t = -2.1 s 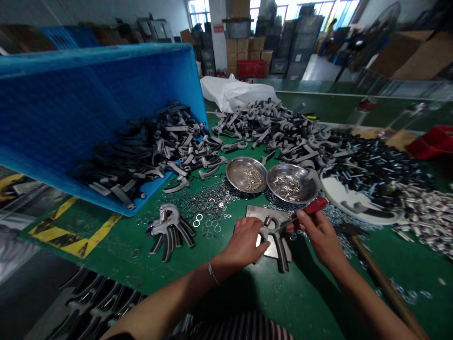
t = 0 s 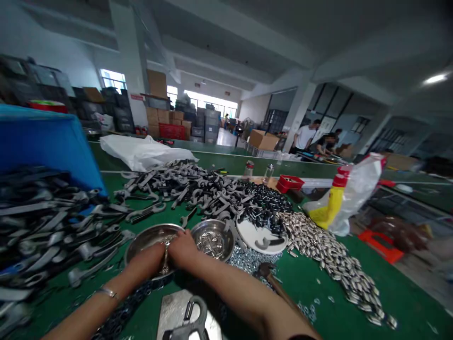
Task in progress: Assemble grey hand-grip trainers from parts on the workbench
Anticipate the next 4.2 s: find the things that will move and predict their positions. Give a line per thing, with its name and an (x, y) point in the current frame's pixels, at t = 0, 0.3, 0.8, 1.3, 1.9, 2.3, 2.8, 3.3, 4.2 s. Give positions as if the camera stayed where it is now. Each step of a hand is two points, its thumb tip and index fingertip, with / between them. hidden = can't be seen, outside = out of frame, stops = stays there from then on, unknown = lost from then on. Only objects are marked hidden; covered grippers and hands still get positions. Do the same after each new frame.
grey and black hand-grip trainer: (190, 326) (190, 326) (190, 326) outside (192, 338) (194, 335) (196, 328) outside outside
wooden-handled claw hammer: (279, 289) (279, 289) (279, 289) (279, 289) (279, 289) (279, 289) (270, 302) (256, 321) (233, 316)
right hand: (166, 255)/(169, 251) (168, 251)/(168, 245) (216, 309)/(219, 309) (186, 333)/(189, 335) outside/(187, 335) (223, 338)/(202, 328) unknown

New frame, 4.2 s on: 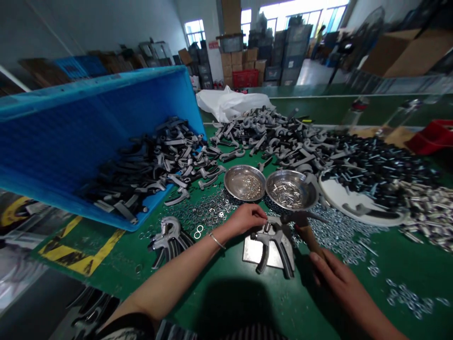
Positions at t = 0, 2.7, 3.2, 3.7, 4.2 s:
wooden-handled claw hammer: (315, 248) (322, 278) stops
grey and black grip handle piece: hidden hidden (170, 187) (249, 218) (238, 223)
metal spring with adjusting screw: hidden hidden hidden (378, 245) (287, 255)
left hand: (267, 222)/(266, 220) (175, 203)/(173, 200) (162, 186)/(177, 184) (245, 211)/(248, 212) (232, 218)/(237, 220)
right hand: (310, 253)/(312, 267) (319, 279)/(323, 286) unknown

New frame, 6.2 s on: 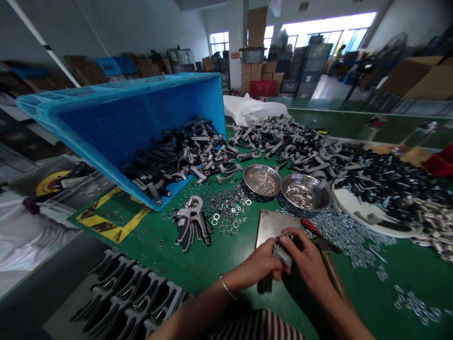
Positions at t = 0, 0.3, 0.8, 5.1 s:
grey and black grip handle piece: (281, 257) (255, 252) (256, 219) hidden
metal spring with adjusting screw: (278, 243) (252, 231) (243, 211) hidden
left hand: (284, 265)/(284, 244) (258, 236)/(260, 243) (251, 210)/(255, 214) unknown
right hand: (284, 239)/(285, 238) (259, 216)/(256, 219) (267, 216)/(263, 216) unknown

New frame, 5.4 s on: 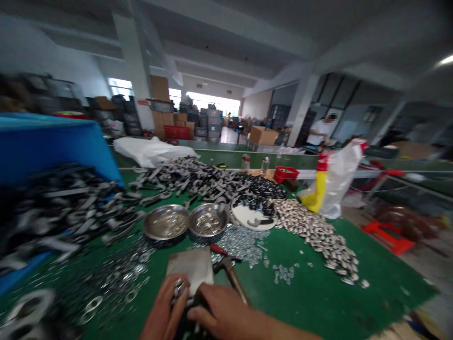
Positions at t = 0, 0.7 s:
grey and black grip handle piece: (188, 304) (193, 294)
metal spring with adjusting screw: (178, 287) (187, 274)
left hand: (187, 291)/(189, 287) (191, 275)/(194, 279)
right hand: (174, 327)/(174, 334) (198, 290)/(197, 317)

